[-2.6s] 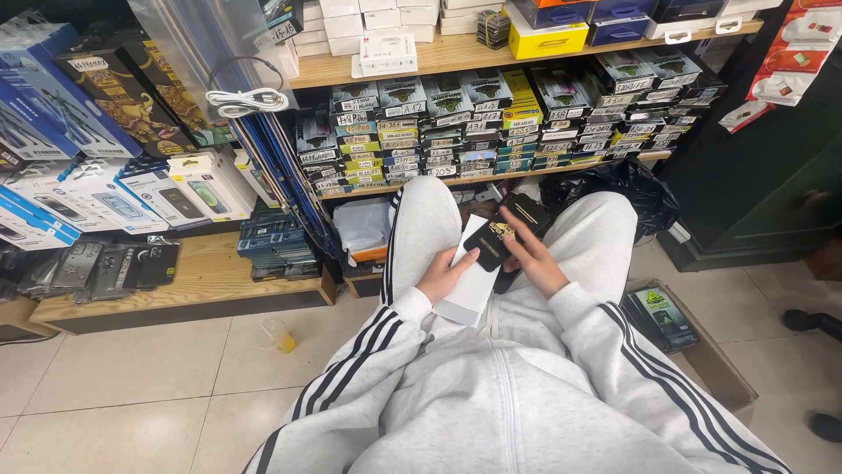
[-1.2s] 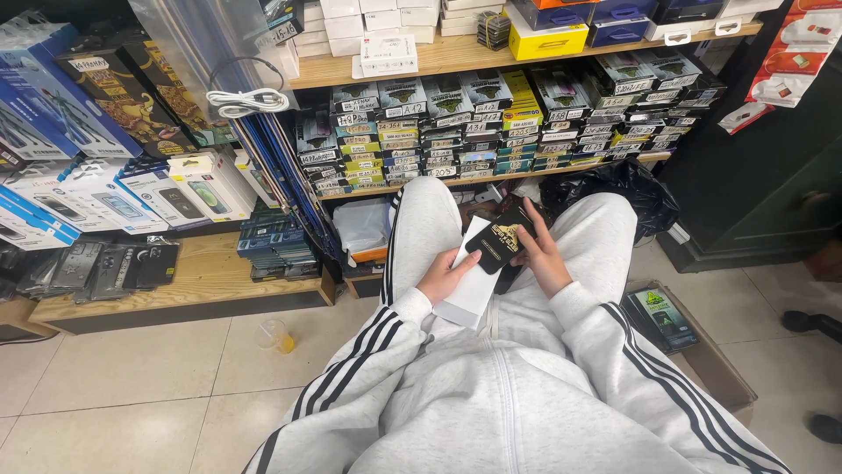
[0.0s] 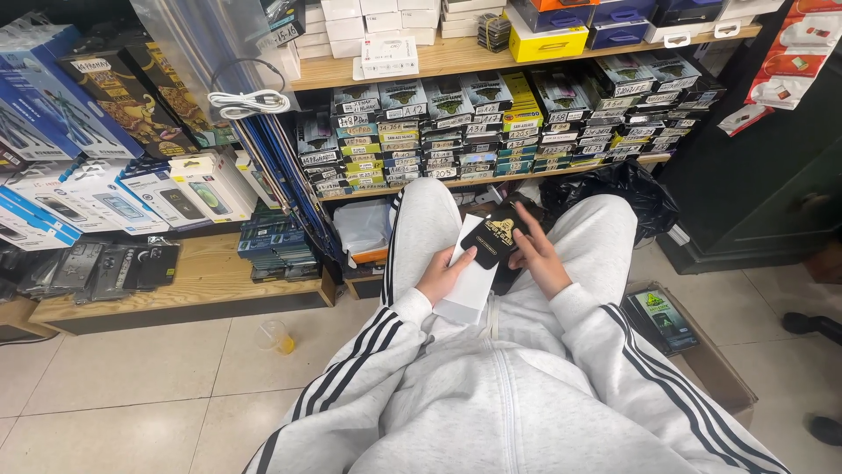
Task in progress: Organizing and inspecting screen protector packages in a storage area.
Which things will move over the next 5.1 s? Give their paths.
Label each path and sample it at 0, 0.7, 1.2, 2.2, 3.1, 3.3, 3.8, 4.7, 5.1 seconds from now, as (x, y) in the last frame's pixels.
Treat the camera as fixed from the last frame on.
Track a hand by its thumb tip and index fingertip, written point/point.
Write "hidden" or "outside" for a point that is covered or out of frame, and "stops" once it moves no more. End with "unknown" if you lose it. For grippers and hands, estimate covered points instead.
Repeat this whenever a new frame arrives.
right hand: (517, 231)/(517, 206) (516, 231)/(505, 214) (512, 234)/(506, 210) (527, 224)/(531, 202) (484, 269)/(472, 246) (490, 252)/(478, 235) (530, 224)/(542, 196) (502, 240)/(489, 225) (528, 225)/(541, 197)

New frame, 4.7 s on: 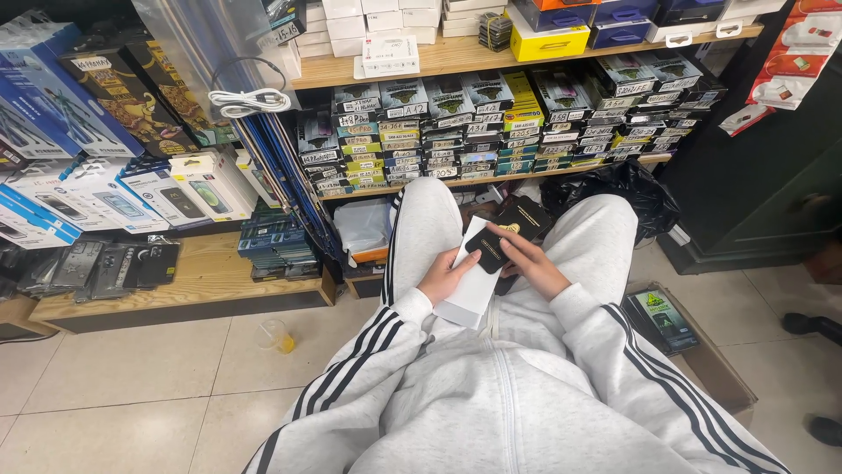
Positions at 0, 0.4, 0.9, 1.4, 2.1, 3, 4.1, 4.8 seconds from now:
black screen protector with gold logo: (507, 234) (507, 237) (500, 229) (504, 232) (492, 226) (503, 232) (493, 220) (505, 236)
left hand: (483, 252)/(478, 269) (486, 255)/(478, 271) (477, 248)/(477, 262) (483, 252)/(479, 265) (474, 244)/(473, 258) (483, 249)/(480, 264) (477, 240)/(476, 253) (477, 243)/(481, 247)
right hand: (503, 240)/(489, 224) (528, 225)/(542, 196) (486, 260)/(474, 244) (524, 226)/(523, 203) (487, 261)/(474, 243) (526, 225)/(538, 199) (524, 225)/(525, 227) (509, 235)/(507, 233)

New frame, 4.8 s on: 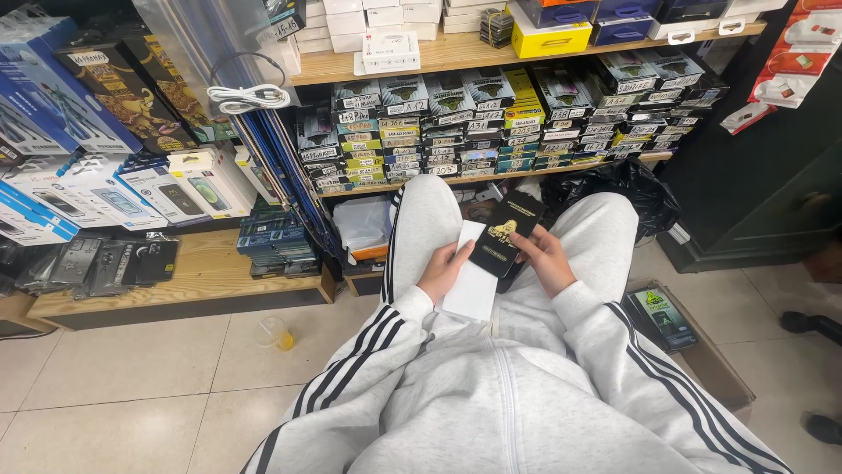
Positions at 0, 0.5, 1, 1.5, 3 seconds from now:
black screen protector with gold logo: (507, 234) (543, 206) (538, 206) (527, 215) (494, 241)
left hand: (478, 241)/(482, 245) (491, 257)/(489, 261) (491, 253)/(492, 259) (489, 254)/(490, 257) (480, 251)/(488, 255)
right hand: (510, 233)/(508, 232) (544, 217)/(546, 215) (539, 214)/(541, 211) (531, 221)/(531, 212) (510, 238)/(509, 226)

